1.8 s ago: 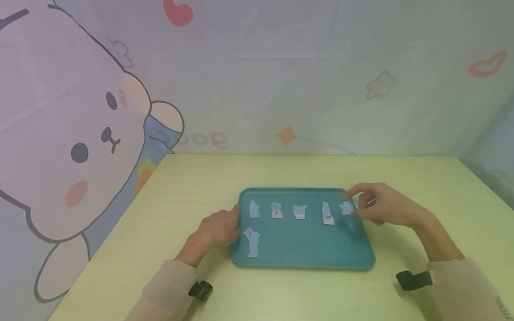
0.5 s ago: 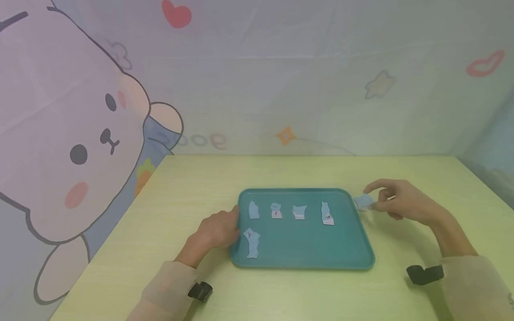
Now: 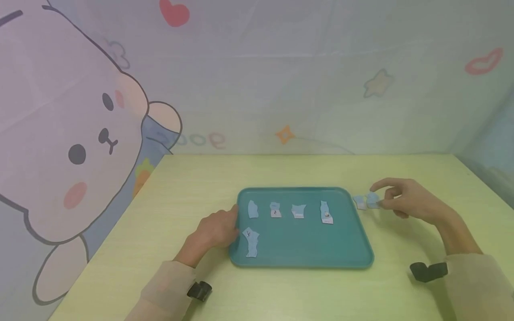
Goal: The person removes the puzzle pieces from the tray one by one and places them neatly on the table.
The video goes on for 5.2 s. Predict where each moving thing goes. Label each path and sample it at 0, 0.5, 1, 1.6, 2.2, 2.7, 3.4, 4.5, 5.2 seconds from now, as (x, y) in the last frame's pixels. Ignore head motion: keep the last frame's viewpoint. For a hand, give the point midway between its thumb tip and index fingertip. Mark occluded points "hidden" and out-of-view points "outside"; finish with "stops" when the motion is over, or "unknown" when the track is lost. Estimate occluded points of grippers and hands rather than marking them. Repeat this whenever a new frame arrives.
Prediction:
small light blue puzzle piece: (373, 199) (377, 198) (380, 199) (377, 206) (376, 208) (376, 208) (382, 203) stops
right hand: (366, 196) (370, 195) (373, 195) (377, 196) (372, 205) (370, 207) (375, 201) (380, 204) (379, 194)

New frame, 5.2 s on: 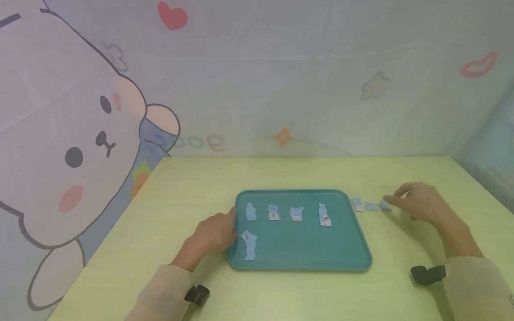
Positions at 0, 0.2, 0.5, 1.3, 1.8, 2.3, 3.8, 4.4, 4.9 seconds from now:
right hand: (377, 196) (371, 188) (362, 184) (340, 184) (326, 183) (308, 184) (266, 200) (256, 212) (252, 226)

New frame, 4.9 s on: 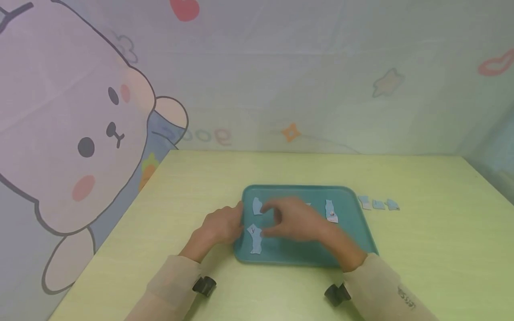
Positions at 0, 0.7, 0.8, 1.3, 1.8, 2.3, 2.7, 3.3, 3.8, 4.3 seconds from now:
large Y-shaped light blue puzzle piece: (255, 239) (255, 239) (255, 239) (255, 239) (255, 239) (256, 238) (257, 237) (260, 235) (264, 231) (269, 224)
right hand: (260, 220) (258, 232) (258, 233) (257, 236) (257, 236) (257, 235) (258, 233) (261, 230) (265, 227) (272, 222)

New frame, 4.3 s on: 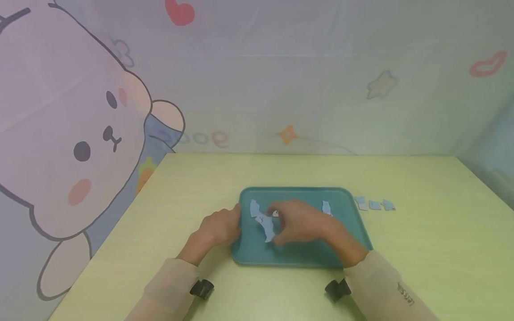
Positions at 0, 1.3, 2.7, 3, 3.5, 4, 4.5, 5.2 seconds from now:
large Y-shaped light blue puzzle piece: (267, 226) (277, 217) (297, 206) (301, 203) (313, 198) (321, 195) (332, 194) (346, 194)
right hand: (269, 224) (278, 217) (297, 206) (301, 203) (312, 198) (320, 196) (329, 196) (341, 196)

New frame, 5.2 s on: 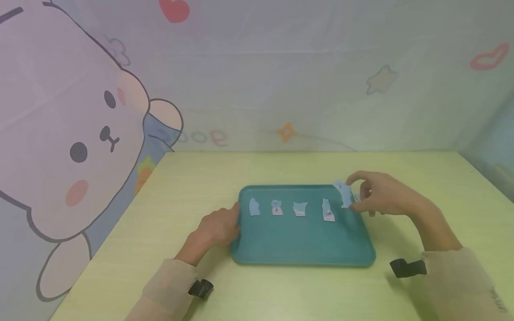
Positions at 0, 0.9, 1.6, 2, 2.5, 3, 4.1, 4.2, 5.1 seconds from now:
large Y-shaped light blue puzzle piece: (345, 193) (363, 191) (371, 189) (380, 190) (387, 190) (396, 191) (404, 197) stops
right hand: (340, 196) (356, 191) (364, 190) (372, 190) (379, 191) (387, 192) (396, 196) stops

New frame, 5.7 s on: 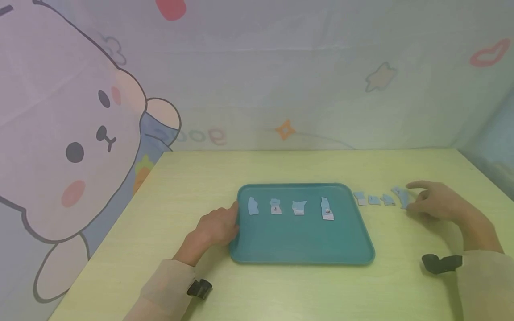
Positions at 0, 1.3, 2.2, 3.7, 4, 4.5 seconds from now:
oblong blue and white puzzle piece: (327, 209) (327, 209) (327, 208) (332, 205) (345, 200) (369, 202)
right hand: (395, 194) (327, 199) (323, 205) (329, 203) (341, 199) (362, 200)

